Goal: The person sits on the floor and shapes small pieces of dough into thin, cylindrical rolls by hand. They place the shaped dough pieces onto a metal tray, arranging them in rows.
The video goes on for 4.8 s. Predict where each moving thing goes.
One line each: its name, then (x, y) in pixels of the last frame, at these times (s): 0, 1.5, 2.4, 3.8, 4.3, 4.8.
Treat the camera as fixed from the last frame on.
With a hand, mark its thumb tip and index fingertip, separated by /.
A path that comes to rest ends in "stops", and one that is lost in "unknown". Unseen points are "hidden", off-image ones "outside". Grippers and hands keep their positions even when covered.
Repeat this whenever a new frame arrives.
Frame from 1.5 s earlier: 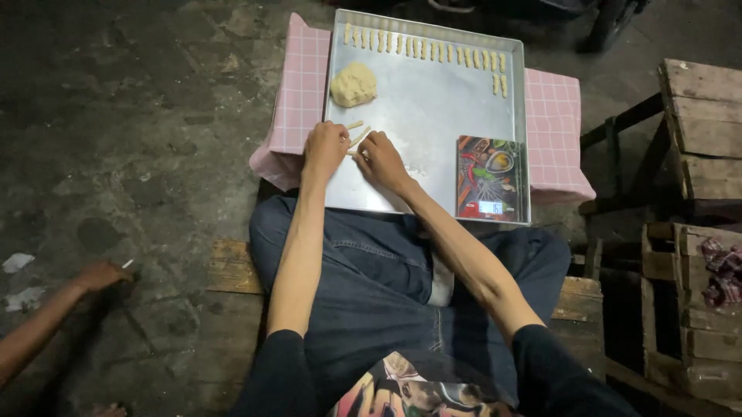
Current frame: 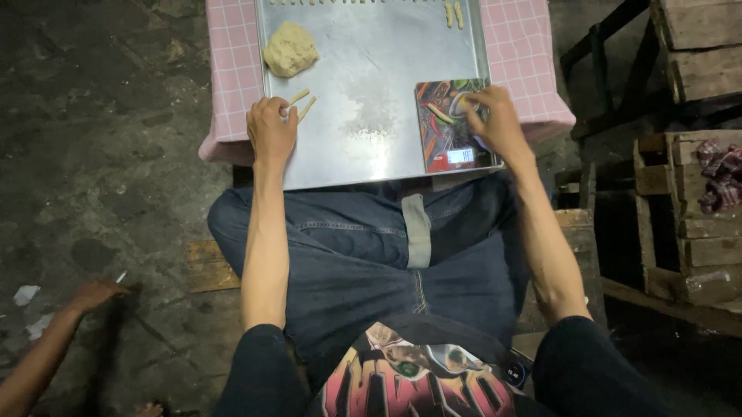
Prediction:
small piece of pale yellow dough: (466, 105) (360, 134) hidden hidden (360, 132) (346, 104)
right hand: (464, 111)/(464, 102) (350, 155)/(364, 132) (322, 99)/(344, 69) (327, 85)/(343, 53) (349, 158)/(364, 129) (327, 93)/(348, 70)

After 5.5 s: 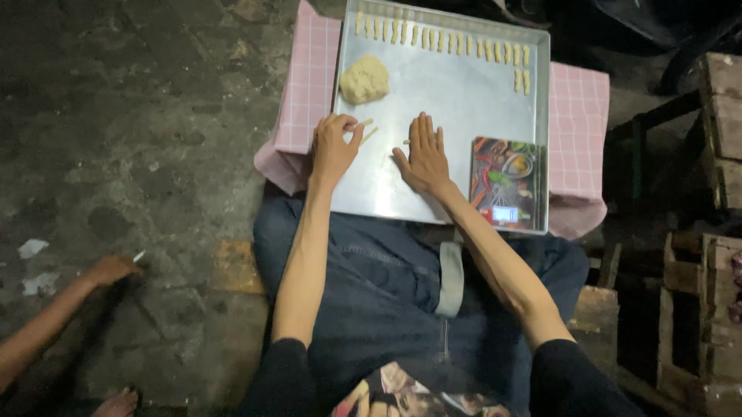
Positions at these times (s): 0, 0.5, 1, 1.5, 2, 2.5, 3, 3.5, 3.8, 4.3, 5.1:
small piece of pale yellow dough: (415, 141) (421, 168) (432, 160) (434, 151) (437, 143) (434, 150) (432, 158) (430, 166) (431, 164) (431, 105) (420, 167)
left hand: (362, 126)/(357, 126) (358, 127)/(354, 133) (359, 126)/(355, 130) (359, 127)/(356, 130) (362, 128)/(357, 128) (361, 133)/(357, 133) (364, 127)/(361, 127) (372, 137)/(370, 139) (385, 138)/(383, 135) (375, 129)/(373, 128) (389, 145)/(386, 142)
right hand: (392, 148)/(414, 122) (426, 187)/(430, 167) (444, 164)/(443, 150) (400, 115)/(421, 89) (396, 151)/(421, 126) (400, 160)/(419, 139) (401, 101)/(426, 74) (447, 142)/(455, 118) (409, 191)/(429, 167) (409, 123)/(430, 99) (407, 180)/(424, 149)

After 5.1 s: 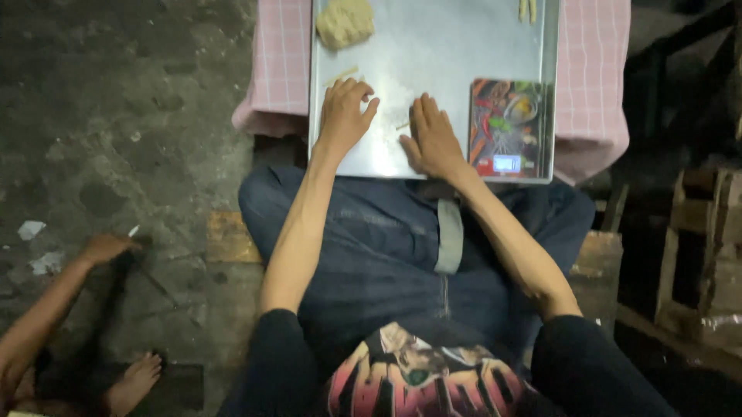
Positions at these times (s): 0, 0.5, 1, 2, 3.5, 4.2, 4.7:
small piece of pale yellow dough: (412, 123) (417, 120) (426, 120) (428, 120) (407, 121) (414, 120) (417, 106)
left hand: (376, 100)/(372, 96) (406, 124)/(404, 122) (426, 122)/(423, 120) (424, 122)/(418, 120) (398, 121)/(395, 119) (396, 113)/(393, 107) (389, 107)/(389, 105)
right hand: (399, 138)/(416, 101) (424, 120)/(426, 117) (429, 125)/(430, 122) (432, 129)/(433, 122) (411, 126)/(412, 117) (387, 140)/(408, 115) (395, 47)/(422, 19)

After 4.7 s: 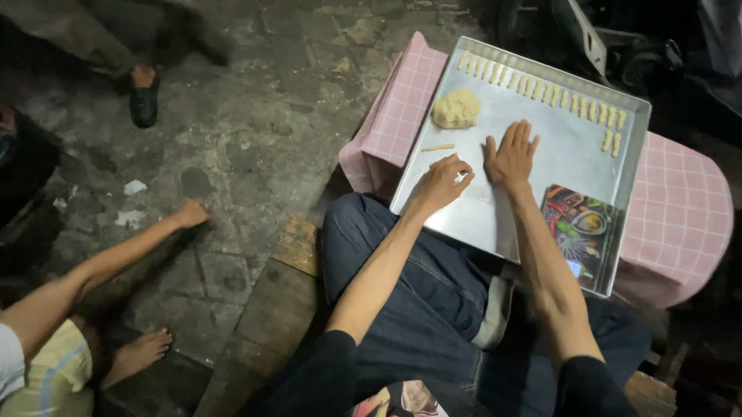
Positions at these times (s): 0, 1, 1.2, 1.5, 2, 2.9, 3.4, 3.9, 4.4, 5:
small piece of pale yellow dough: (491, 186) (503, 166) (499, 175) (493, 189) (487, 193) (477, 201) (488, 194) (490, 195) (493, 196) (502, 152)
left hand: (470, 178)/(470, 176) (380, 124)/(359, 119) (382, 124)/(359, 123) (385, 127)/(359, 124) (392, 133)/(362, 129) (386, 124)/(361, 124) (385, 119)/(372, 120) stops
right hand: (487, 136)/(514, 123) (475, 149)/(503, 139) (482, 138)/(509, 128) (458, 194)/(483, 183) (481, 128)/(507, 119) (485, 214)/(489, 214) (470, 208)/(495, 191) (482, 138)/(511, 122) (481, 218)/(502, 198) (466, 129)/(495, 112)

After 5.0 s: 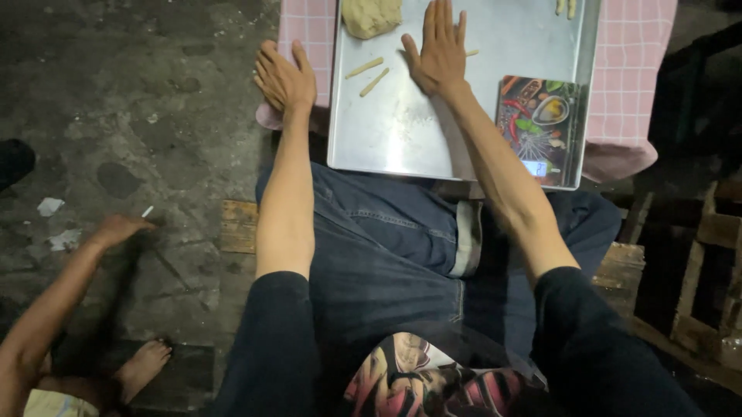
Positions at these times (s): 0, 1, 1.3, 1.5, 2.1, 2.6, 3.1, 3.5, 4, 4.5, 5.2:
small piece of pale yellow dough: (452, 54) (442, 121) (458, 105) (466, 99) (466, 95) (460, 98) (460, 102) (459, 113) (466, 112) (466, 104) (469, 104)
left hand: (293, 43)/(278, 49) (432, 131)/(432, 119) (435, 107)/(436, 101) (449, 96)/(447, 86) (444, 80)/(444, 78) (437, 79)/(432, 78) (445, 80)/(446, 76) (455, 97)/(461, 89) (466, 105)/(464, 101) (466, 116)/(463, 97) (473, 107)/(474, 103)
right hand: (402, 35)/outside (464, 103)/(462, 102) (475, 112)/(475, 109) (485, 108)/(485, 99) (493, 100)/(485, 91) (491, 98)/(487, 98) (486, 98)/(481, 91) (474, 101)/(475, 97) (468, 101)/(466, 99) (478, 100)/(475, 92) (480, 102)/(475, 96)

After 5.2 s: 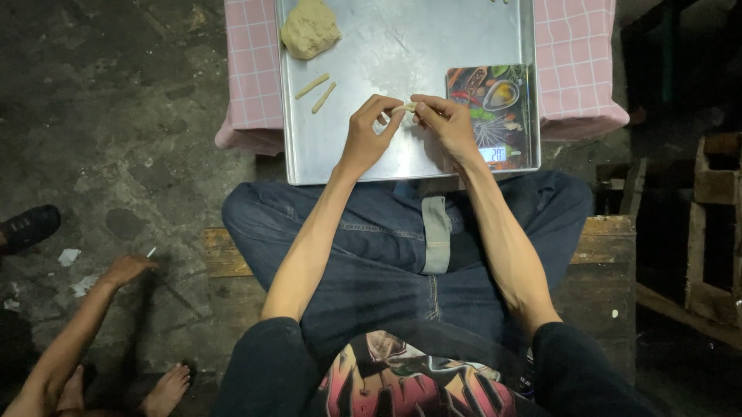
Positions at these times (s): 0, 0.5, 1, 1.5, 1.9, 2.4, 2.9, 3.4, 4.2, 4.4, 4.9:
left hand: (405, 111)/(406, 107) (398, 106)/(397, 98) (398, 105)/(394, 96) (394, 104)/(392, 98) (397, 103)/(393, 98) (396, 104)/(394, 97) (398, 108)/(398, 102) (399, 107)/(398, 101) (397, 107)/(396, 102) (399, 107)/(398, 104) (396, 109)/(401, 107)
right hand: (419, 104)/(415, 99) (415, 108)/(410, 103) (413, 110)/(411, 104) (416, 107)/(410, 101) (417, 111)/(414, 101) (416, 113)/(411, 103) (410, 111)/(411, 101) (408, 114)/(409, 105) stops

